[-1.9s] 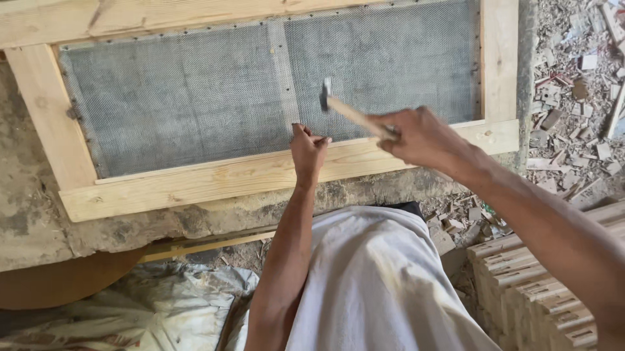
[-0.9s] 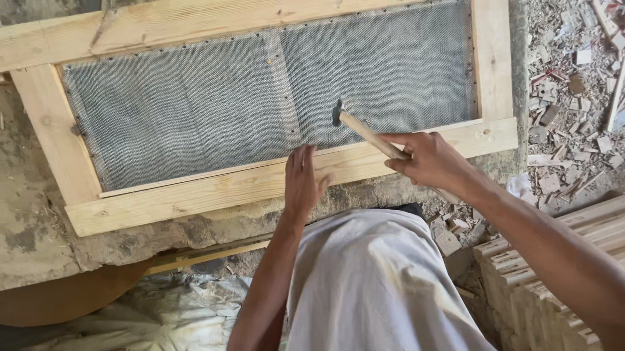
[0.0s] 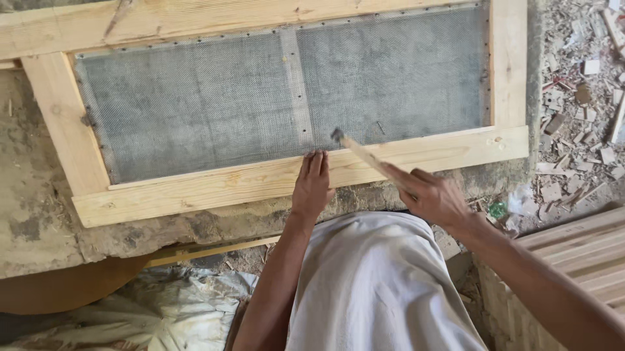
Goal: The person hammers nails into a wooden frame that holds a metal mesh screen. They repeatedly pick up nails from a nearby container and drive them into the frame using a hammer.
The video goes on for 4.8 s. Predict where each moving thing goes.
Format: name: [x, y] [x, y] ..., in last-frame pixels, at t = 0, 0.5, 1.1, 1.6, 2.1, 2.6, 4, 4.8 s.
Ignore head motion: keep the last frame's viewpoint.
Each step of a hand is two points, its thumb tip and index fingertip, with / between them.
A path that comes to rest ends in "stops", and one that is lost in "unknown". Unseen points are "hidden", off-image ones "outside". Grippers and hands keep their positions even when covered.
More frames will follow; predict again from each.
wooden-handled hammer: [379, 167] [377, 170] [385, 163] [392, 166] [398, 144] [395, 117] [393, 164] [388, 148]
right hand: [401, 184]/[383, 165] [394, 186]/[380, 172] [396, 185]/[388, 168] [397, 185]/[389, 153] [397, 151]/[393, 131] [396, 133]/[388, 104] [393, 174]/[385, 152] [393, 166]/[387, 146]

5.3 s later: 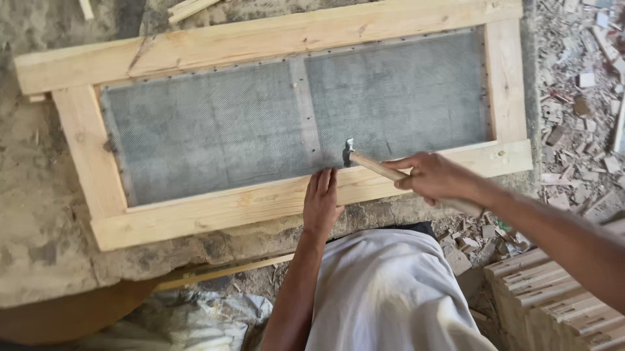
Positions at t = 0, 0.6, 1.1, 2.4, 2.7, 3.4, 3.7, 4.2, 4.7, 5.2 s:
wooden-handled hammer: [402, 178] [410, 154] [408, 141] [415, 149] [406, 169] [449, 145] [452, 143] [453, 140] [454, 147] [352, 191]
left hand: [340, 203]/[335, 171] [340, 202]/[335, 171] [340, 206]/[335, 173] [342, 204]/[338, 172] [340, 205]/[335, 173] [395, 151]/[395, 153] [395, 151]/[394, 152] [375, 156]/[365, 141] [256, 193]/[256, 177] [249, 183]/[249, 175]
right hand: [399, 182]/[390, 164] [407, 159]/[396, 138] [410, 151]/[399, 125] [409, 152]/[398, 134] [397, 173]/[386, 160] [444, 160]/[447, 150] [447, 160]/[450, 153] [451, 157]/[451, 154] [442, 161]/[448, 160] [340, 206]/[348, 205]

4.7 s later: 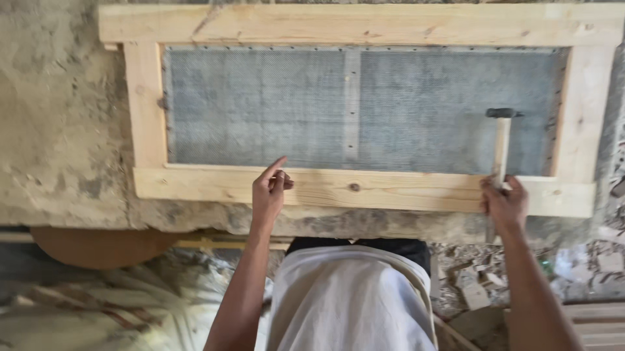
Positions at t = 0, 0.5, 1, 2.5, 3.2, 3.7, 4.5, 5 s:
wooden-handled hammer: [499, 170] [379, 192] [344, 208] [313, 161] [312, 153] [310, 171] [309, 160] [306, 147]
small dark nail: hidden [271, 155] [274, 157] [287, 161] stops
right hand: [483, 182]/[489, 182] [363, 205]/[371, 206] [342, 233]/[349, 226] [307, 170]/[299, 150] [308, 165]/[300, 142] [307, 181]/[300, 159] [307, 172]/[299, 148] [308, 164]/[300, 134]

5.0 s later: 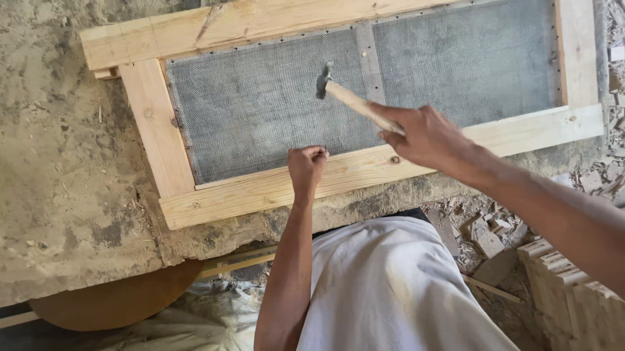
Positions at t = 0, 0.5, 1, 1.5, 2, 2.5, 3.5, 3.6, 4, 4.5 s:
wooden-handled hammer: [381, 119] [381, 156] [383, 141] [377, 128] [382, 139] [382, 147] [384, 159] [383, 153] [386, 124] [384, 157]
left hand: [328, 157]/[328, 153] [328, 157]/[328, 155] [329, 157]/[323, 153] [327, 159]/[311, 149] [328, 160]/[308, 149] [327, 158]/[308, 149] [318, 202]/[310, 160] stops
right hand: [389, 134]/[369, 107] [383, 164]/[367, 145] [385, 152]/[368, 129] [382, 141]/[363, 109] [385, 154]/[364, 122] [388, 160]/[371, 139] [390, 175]/[377, 147] [389, 169]/[377, 141] [394, 142]/[381, 108] [388, 167]/[372, 146]

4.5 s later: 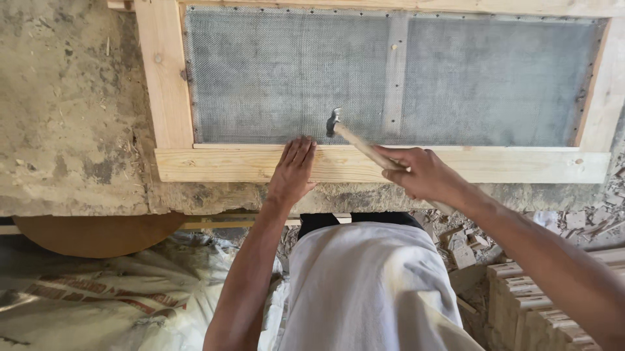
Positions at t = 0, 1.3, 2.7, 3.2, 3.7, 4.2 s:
wooden-handled hammer: [387, 163] [391, 162] [399, 140] [400, 129] [399, 112] [403, 102]
right hand: [388, 174]/[377, 149] [393, 172]/[384, 149] [406, 152]/[394, 125] [404, 141]/[394, 107] [404, 133]/[398, 98] [405, 130]/[405, 89]

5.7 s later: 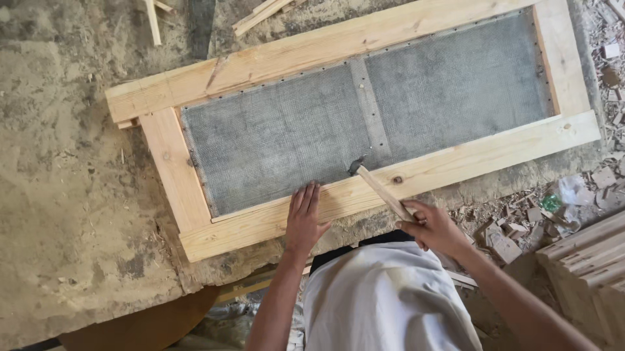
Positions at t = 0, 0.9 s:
wooden-handled hammer: [393, 203] [438, 157]
left hand: [329, 224]/[319, 186] [398, 120]/[393, 111]
right hand: [403, 224]/[401, 203] [500, 114]/[524, 92]

